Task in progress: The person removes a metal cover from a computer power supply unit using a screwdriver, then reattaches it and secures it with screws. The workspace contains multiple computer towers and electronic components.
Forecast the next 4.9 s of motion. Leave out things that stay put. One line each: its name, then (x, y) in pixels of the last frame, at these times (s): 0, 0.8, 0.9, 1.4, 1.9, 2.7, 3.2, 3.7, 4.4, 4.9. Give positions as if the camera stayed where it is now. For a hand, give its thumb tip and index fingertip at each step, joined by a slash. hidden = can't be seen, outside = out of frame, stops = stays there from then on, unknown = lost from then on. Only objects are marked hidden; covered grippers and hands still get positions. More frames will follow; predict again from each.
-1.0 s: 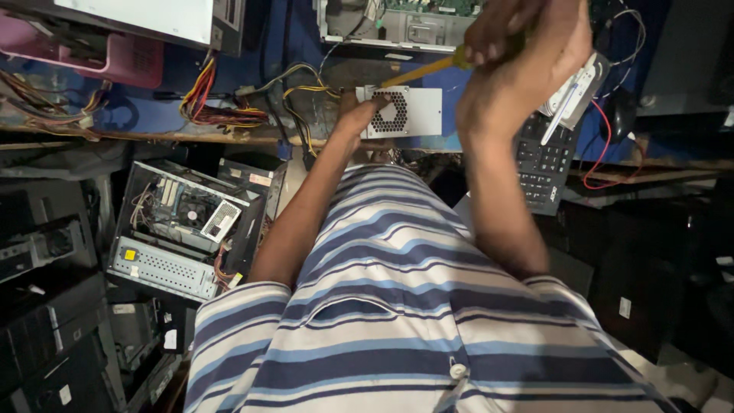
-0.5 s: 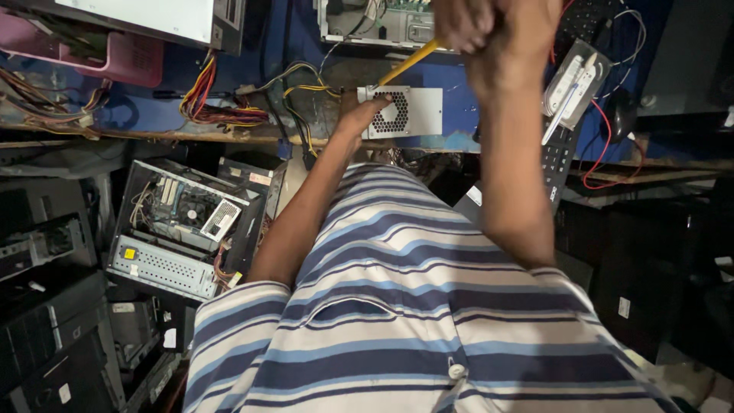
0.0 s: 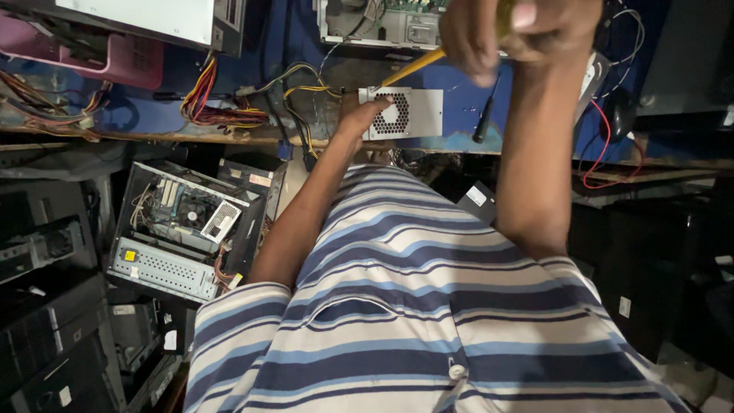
long yellow screwdriver: (443, 52) (439, 56) (456, 64) (582, 107) (578, 114) (539, 91) (538, 91) (522, 54) (527, 48) (525, 60)
left hand: (391, 102)/(389, 94) (393, 100)/(390, 93) (391, 99)/(388, 90) (390, 93)/(390, 92) (376, 82)/(386, 91) (393, 105)/(389, 98) stops
right hand: (516, 10)/(498, 51) outside/(498, 40) (538, 23)/(507, 52) outside/(686, 113) outside/(680, 118) (684, 72)/(629, 94) (680, 73)/(620, 97) (671, 40)/(610, 59) (658, 16)/(604, 28) (667, 18)/(590, 69)

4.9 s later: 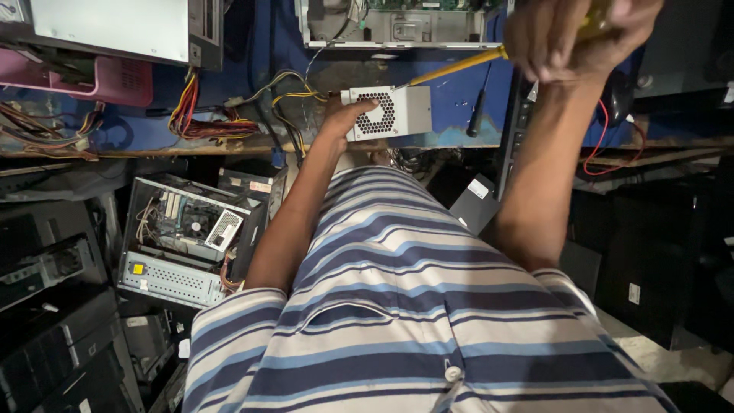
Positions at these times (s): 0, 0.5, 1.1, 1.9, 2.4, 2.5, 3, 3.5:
long yellow screwdriver: (500, 53) (493, 50) (461, 51) (458, 58) (465, 62) (459, 64) (458, 63) (454, 71)
small silver power supply with honeycomb fan grille: (388, 111) (385, 111) (384, 111) (406, 111) (409, 113) (407, 114) stops
left hand: (376, 103)/(371, 93) (374, 105)/(377, 101) (371, 104)/(371, 95) (440, 77)/(442, 52) (444, 87)/(442, 78) (440, 85)/(445, 74) (430, 85)/(442, 73) (435, 88)/(439, 82)
right hand: outside/(567, 57) outside/(535, 27) (525, 6)/(481, 38) outside/(484, 30) (500, 74)/(507, 33) (486, 56)/(517, 28) outside/(499, 44) (512, 42)/(515, 66)

